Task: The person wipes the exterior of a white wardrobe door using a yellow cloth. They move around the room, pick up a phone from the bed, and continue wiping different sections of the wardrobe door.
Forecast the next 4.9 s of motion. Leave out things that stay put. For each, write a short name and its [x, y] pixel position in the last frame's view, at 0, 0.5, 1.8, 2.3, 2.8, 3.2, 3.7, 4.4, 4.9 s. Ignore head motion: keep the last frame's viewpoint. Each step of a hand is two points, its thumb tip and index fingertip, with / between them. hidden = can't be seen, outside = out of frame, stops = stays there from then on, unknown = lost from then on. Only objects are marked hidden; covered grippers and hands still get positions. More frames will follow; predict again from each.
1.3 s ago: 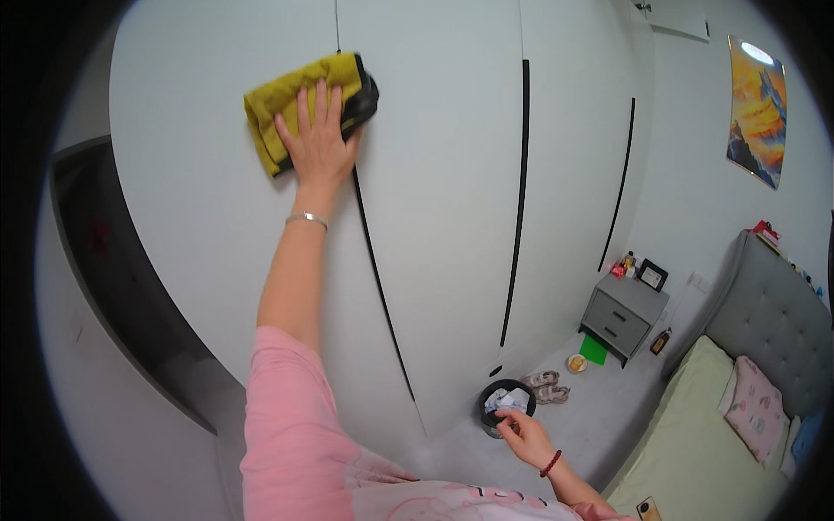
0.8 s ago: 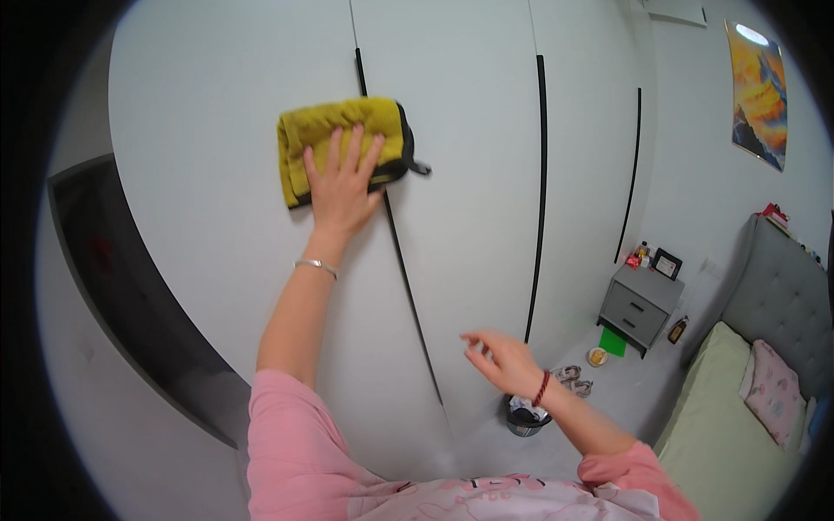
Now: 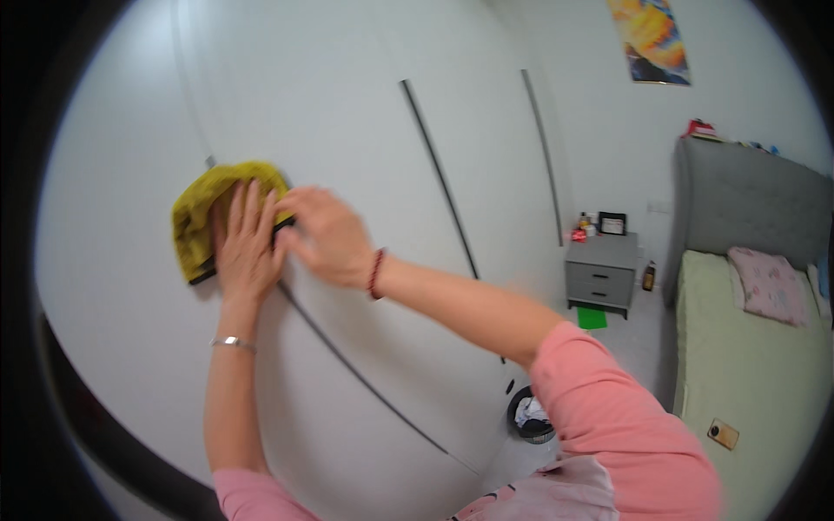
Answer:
yellow cleaning cloth with dark trim: [232, 216] [295, 164] [320, 189] [145, 225] [76, 282] [103, 343] [235, 479] [503, 447] [615, 417]
left hand: [278, 232]/[272, 192] [331, 181]/[328, 151] unknown
right hand: [287, 234]/[286, 208] [265, 208]/[251, 177] [315, 216]/[302, 190] [184, 241]/[163, 205] [181, 272]/[156, 245] [182, 271]/[161, 234] [283, 413]/[254, 388] [543, 426]/[549, 393] [611, 424]/[617, 390]

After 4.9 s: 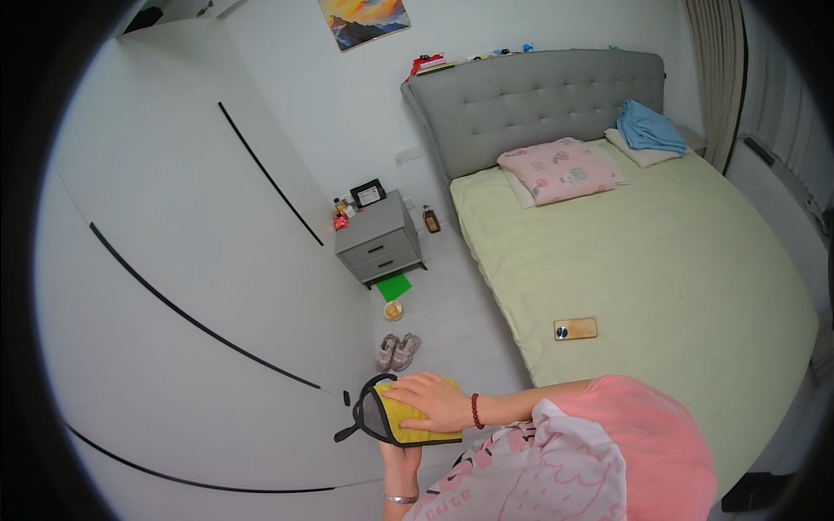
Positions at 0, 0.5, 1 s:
yellow cleaning cloth with dark trim: [408, 412] [423, 388] [433, 378]
left hand: [379, 412]/[395, 393] [394, 381]/[415, 367] [402, 363]/[426, 353]
right hand: [403, 423]/[388, 392] [494, 343]/[501, 321] [450, 364]/[448, 339]

